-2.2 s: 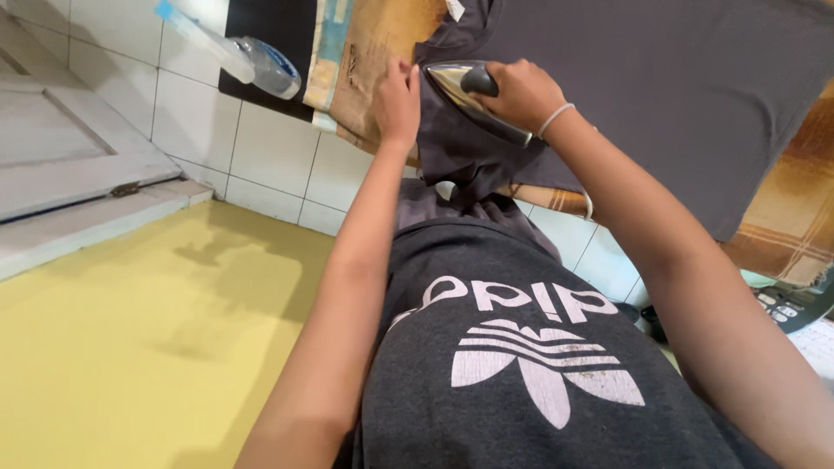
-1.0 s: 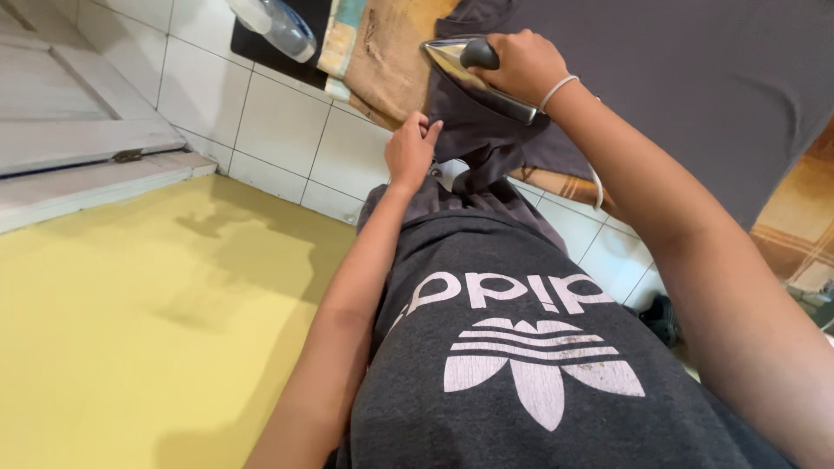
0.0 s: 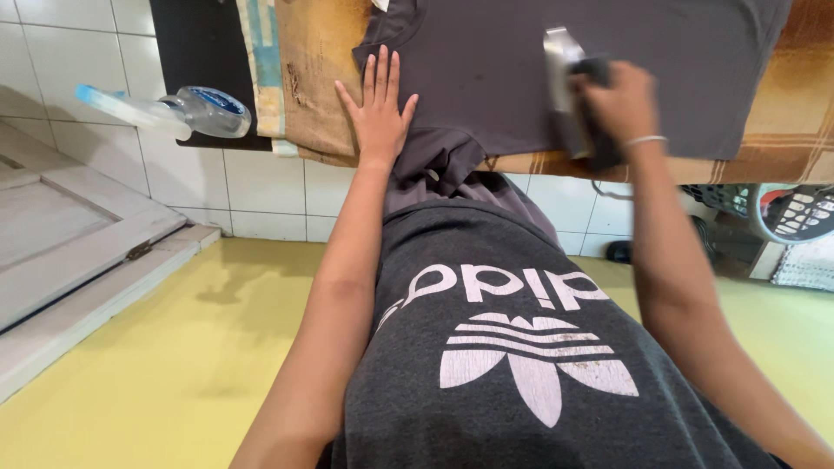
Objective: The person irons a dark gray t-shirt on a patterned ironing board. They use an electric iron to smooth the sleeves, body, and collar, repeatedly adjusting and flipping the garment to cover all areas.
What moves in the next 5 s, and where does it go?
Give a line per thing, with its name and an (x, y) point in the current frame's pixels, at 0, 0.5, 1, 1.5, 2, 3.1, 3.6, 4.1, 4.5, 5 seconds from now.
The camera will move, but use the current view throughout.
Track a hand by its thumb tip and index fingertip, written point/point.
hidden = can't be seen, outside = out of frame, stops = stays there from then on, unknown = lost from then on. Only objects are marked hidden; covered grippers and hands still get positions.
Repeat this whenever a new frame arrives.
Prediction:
electric iron: (580, 99) (474, 98) (471, 87) (462, 77) (458, 84) (443, 72) (464, 45) (498, 71) (519, 14) outside
dark gray t-shirt: (554, 52) (554, 52) (554, 52) (554, 52) (554, 52) (554, 52) (554, 52) (554, 52) outside outside
left hand: (415, 97)/(394, 54) (394, 93)/(378, 57) (401, 101)/(373, 60) (391, 100)/(360, 62) (388, 105)/(358, 68) (379, 104)/(356, 69) (375, 105)/(352, 70) (365, 3)/outside outside outside
right hand: (583, 85)/(585, 84) (465, 90)/(483, 84) (461, 79)/(478, 72) (448, 67)/(467, 60) (447, 73)/(462, 66) (433, 69)/(453, 59) (466, 39)/(486, 31) (503, 76)/(514, 67) (516, 21)/(529, 4) outside

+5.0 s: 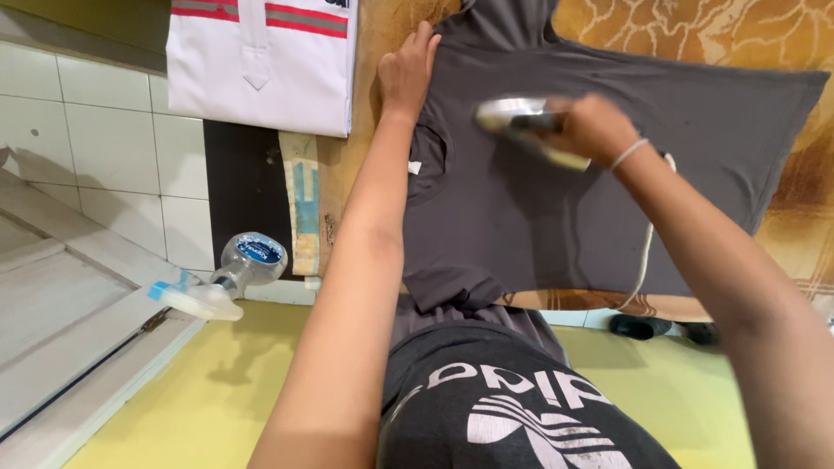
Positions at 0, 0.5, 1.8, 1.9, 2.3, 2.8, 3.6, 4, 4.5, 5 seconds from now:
electric iron: (537, 129) (501, 98) (466, 141) (462, 144) (433, 119) (454, 128) (462, 201) (459, 227) (453, 245) (533, 202)
dark gray t-shirt: (593, 169) (585, 172) (566, 153) (563, 157) (564, 161) (578, 172) (568, 189) stops
left hand: (437, 37)/(421, 36) (436, 36)/(423, 35) (396, 101)/(387, 101) (394, 106)/(387, 106) (409, 180)/(395, 183) (402, 193)/(391, 194) (379, 196)/(372, 198) stops
right hand: (532, 138)/(547, 123) (492, 101)/(521, 87) (455, 136)/(477, 128) (454, 139)/(476, 132) (426, 107)/(451, 99) (439, 111)/(467, 103) (449, 187)/(476, 180) (447, 224)/(469, 214) (443, 247)/(455, 230) (527, 186)/(549, 190)

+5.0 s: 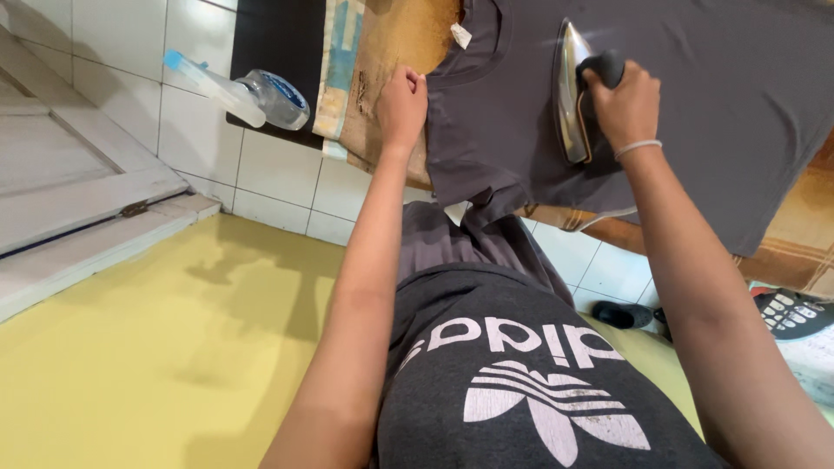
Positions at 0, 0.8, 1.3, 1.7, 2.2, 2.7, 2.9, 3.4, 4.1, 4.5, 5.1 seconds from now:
electric iron: (582, 94) (509, 29) (510, 71) (511, 104) (525, 127) (779, 196) (709, 186) (669, 170) (710, 237) outside (712, 174)
dark gray t-shirt: (623, 91) (619, 89) (622, 86) (622, 91) (609, 103) (627, 109) (621, 111) (598, 113) (593, 106) stops
left hand: (421, 75)/(415, 80) (425, 88)/(410, 78) (429, 85)/(410, 73) (417, 77)/(413, 77) (411, 71)/(403, 72) (447, 95)/(433, 93) (463, 141)/(442, 138) (438, 162)/(422, 159) (581, 185)/(572, 149) (583, 185)/(575, 148) (580, 161)/(583, 123)
right hand: (581, 71)/(602, 83) outside unknown

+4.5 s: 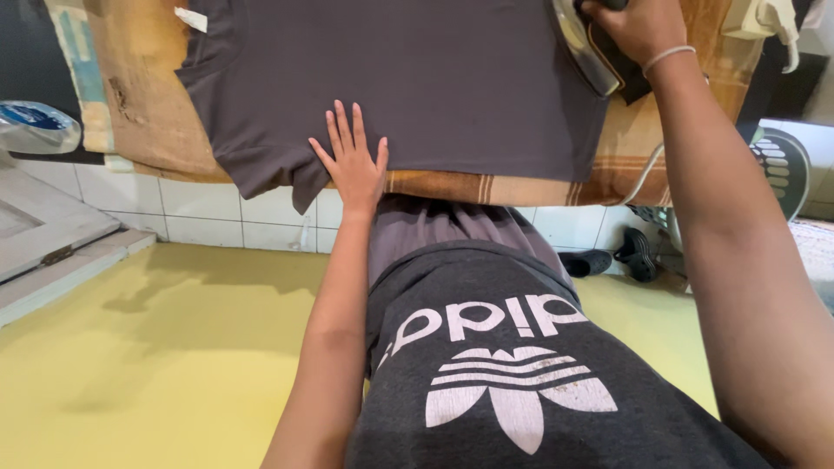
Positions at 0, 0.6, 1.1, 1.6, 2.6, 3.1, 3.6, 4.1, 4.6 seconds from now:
electric iron: (599, 36) (507, 99) outside (558, 21) outside outside outside outside outside
dark gray t-shirt: (397, 59) (397, 59) (397, 59) (419, 50) (418, 41) (424, 47) (428, 52) (417, 14) (417, 14)
left hand: (384, 141)/(353, 105) (377, 117)/(359, 79) outside outside outside unknown
right hand: (581, 12)/outside (503, 123)/(509, 110) outside (565, 51)/(565, 39) outside outside outside outside outside

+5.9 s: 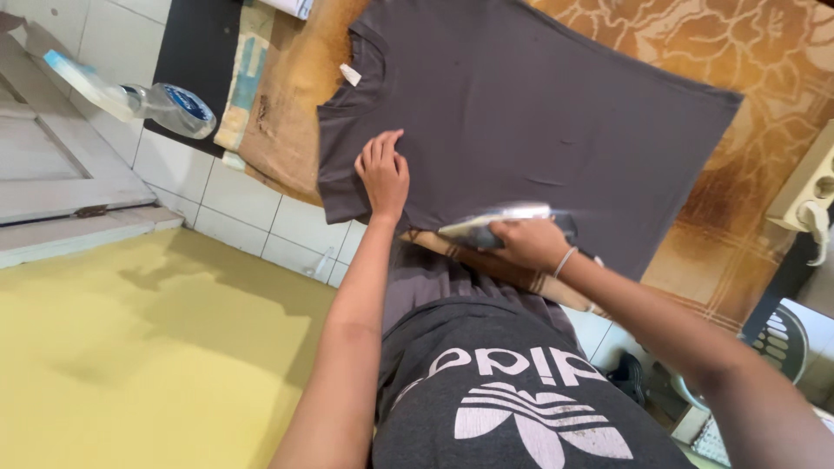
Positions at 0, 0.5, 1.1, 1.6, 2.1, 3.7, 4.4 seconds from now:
electric iron: (502, 228) (482, 61) (466, 204) (689, 151) (549, 258) (677, 170) (590, 157)
left hand: (397, 155)/(399, 133) (400, 54)/(402, 18) (391, 49)/(391, 9) (388, 47)/(387, 8) (478, 177)/(486, 141) (452, 192)/(457, 161) (408, 160)/(398, 126)
right hand: (488, 248)/(489, 225) (470, 54)/(499, 42) (458, 221)/(470, 208) (710, 129)/(717, 133) (536, 279)/(550, 271) (687, 149)/(696, 138) (582, 156)/(604, 152)

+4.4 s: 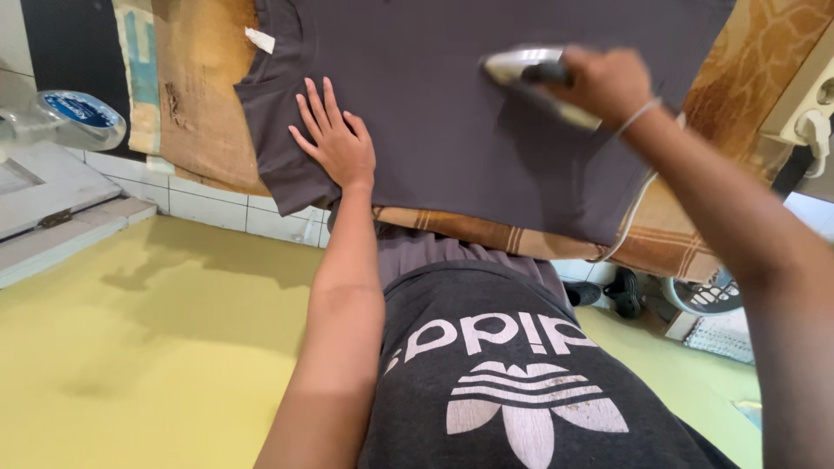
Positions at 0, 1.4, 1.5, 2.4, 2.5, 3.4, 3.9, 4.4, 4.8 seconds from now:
electric iron: (547, 82) (521, 29) (500, 22) outside outside outside outside outside (413, 150)
right hand: (538, 82)/(562, 73) (513, 38)/(551, 17) (489, 32)/(528, 6) outside outside outside outside outside (404, 147)/(428, 136)

